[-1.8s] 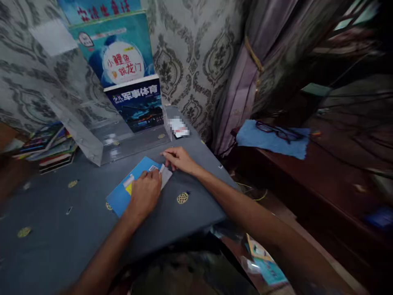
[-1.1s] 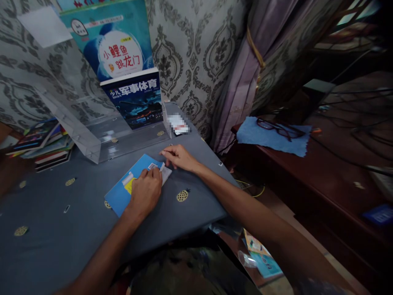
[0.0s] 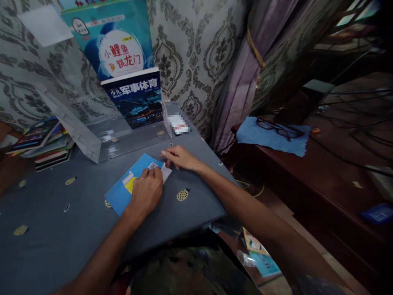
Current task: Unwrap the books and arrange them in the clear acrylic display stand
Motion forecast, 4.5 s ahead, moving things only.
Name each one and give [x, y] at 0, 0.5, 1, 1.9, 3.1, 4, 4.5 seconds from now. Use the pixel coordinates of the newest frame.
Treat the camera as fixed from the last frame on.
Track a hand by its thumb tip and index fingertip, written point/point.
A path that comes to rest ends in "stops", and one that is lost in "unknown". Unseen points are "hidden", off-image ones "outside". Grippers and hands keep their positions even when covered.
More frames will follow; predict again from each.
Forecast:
blue paperback book with yellow heart cover: [136, 183] [136, 183] [136, 183] [136, 183] [136, 184] [141, 186] [142, 174]
left hand: [157, 175]/[157, 177] [157, 175]/[157, 177] [157, 175]/[157, 177] [158, 175]/[157, 177] [164, 177]/[159, 177] [137, 184]/[138, 173] [141, 185]/[136, 172]
right hand: [160, 152]/[161, 161] [162, 146]/[158, 151] [161, 148]/[158, 156] [160, 149]/[158, 156] [159, 153]/[159, 162] [159, 177]/[162, 173] [149, 157]/[148, 152]

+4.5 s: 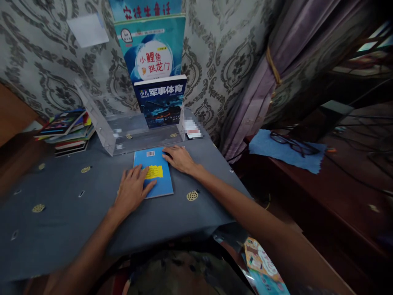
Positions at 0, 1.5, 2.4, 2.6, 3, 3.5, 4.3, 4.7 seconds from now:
left hand: [153, 181]/[149, 169] [160, 189]/[159, 179] stops
right hand: [162, 156]/[161, 152] [164, 158]/[161, 152] [170, 171]/[163, 172] [171, 169]/[164, 172] stops

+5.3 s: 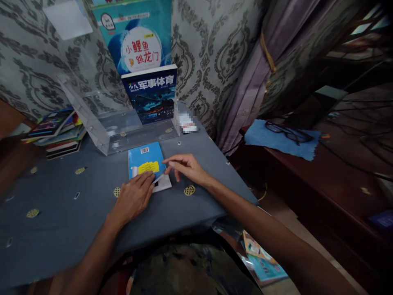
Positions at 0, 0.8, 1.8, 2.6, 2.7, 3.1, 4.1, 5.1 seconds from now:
right hand: [167, 163]/[159, 164] [163, 169]/[157, 168] [165, 164]/[159, 163] [165, 164]/[159, 166] [164, 165]/[159, 166] [164, 166]/[159, 167] [161, 173]/[157, 175] [161, 171]/[158, 175]

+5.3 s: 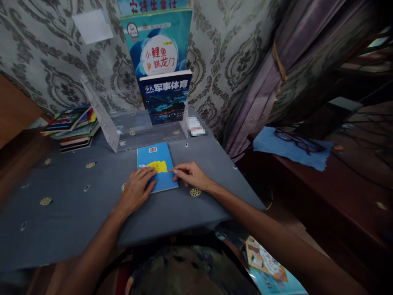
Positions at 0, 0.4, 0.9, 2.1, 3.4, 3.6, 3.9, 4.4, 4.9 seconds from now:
blue paperback book with yellow heart cover: [156, 166] [157, 167] [156, 169] [167, 194] [178, 238] [174, 201] [164, 154] [170, 165] [170, 168]
left hand: [156, 181]/[158, 174] [150, 174]/[151, 165] [147, 163]/[146, 156] [156, 185]/[154, 172] [152, 231]/[160, 211] [153, 204]/[157, 184] [148, 149]/[155, 149] [156, 157]/[155, 155] [158, 158]/[155, 156]
right hand: [172, 172]/[168, 175] [173, 172]/[174, 180] [153, 159]/[154, 148] [161, 182]/[163, 165] [198, 227]/[184, 211] [191, 198]/[181, 190] [182, 152]/[183, 161] [180, 151]/[184, 163] [165, 156]/[160, 148]

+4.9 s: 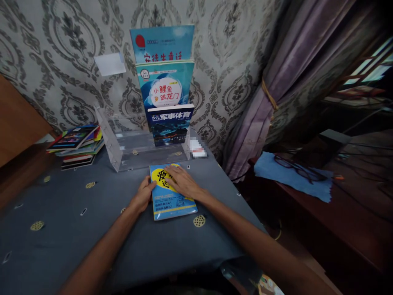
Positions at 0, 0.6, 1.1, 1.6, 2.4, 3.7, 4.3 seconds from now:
blue paperback book with yellow heart cover: [171, 191] [171, 190] [169, 184] [166, 184] [165, 183] [167, 174] [166, 180]
left hand: [160, 180]/[156, 177] [159, 180]/[156, 177] [155, 177]/[152, 171] [148, 172]/[148, 169] [149, 170]/[150, 168] [142, 151]/[151, 156] [152, 168]/[157, 175]
right hand: [167, 179]/[162, 170] [175, 172]/[173, 165] [176, 168]/[175, 166] [175, 169]/[175, 171] [176, 168]/[175, 169] [185, 149]/[181, 159] [188, 158]/[176, 151]

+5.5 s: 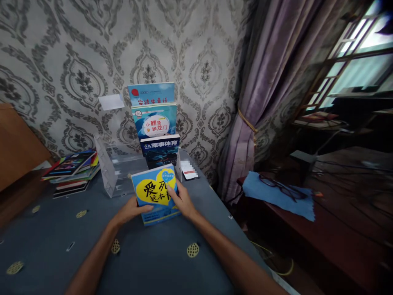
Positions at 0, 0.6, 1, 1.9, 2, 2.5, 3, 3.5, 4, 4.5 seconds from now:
blue paperback book with yellow heart cover: [157, 195] [156, 188] [155, 185] [161, 163] [162, 162] [161, 149] [159, 143] [159, 140] [160, 142] [161, 144]
left hand: [156, 209]/[155, 197] [152, 202]/[153, 199] [151, 197]/[151, 195] [157, 171]/[153, 162] [157, 170]/[153, 161] [156, 158]/[152, 149] [151, 154]/[148, 144] [152, 152]/[146, 145] [153, 153]/[147, 147] [153, 153]/[147, 149]
right hand: [166, 187]/[164, 184] [168, 195]/[164, 188] [167, 193]/[163, 185] [170, 168]/[171, 162] [170, 167]/[171, 160] [170, 154]/[170, 147] [170, 149]/[170, 142] [170, 146]/[171, 137] [171, 149]/[171, 140] [173, 147]/[174, 147]

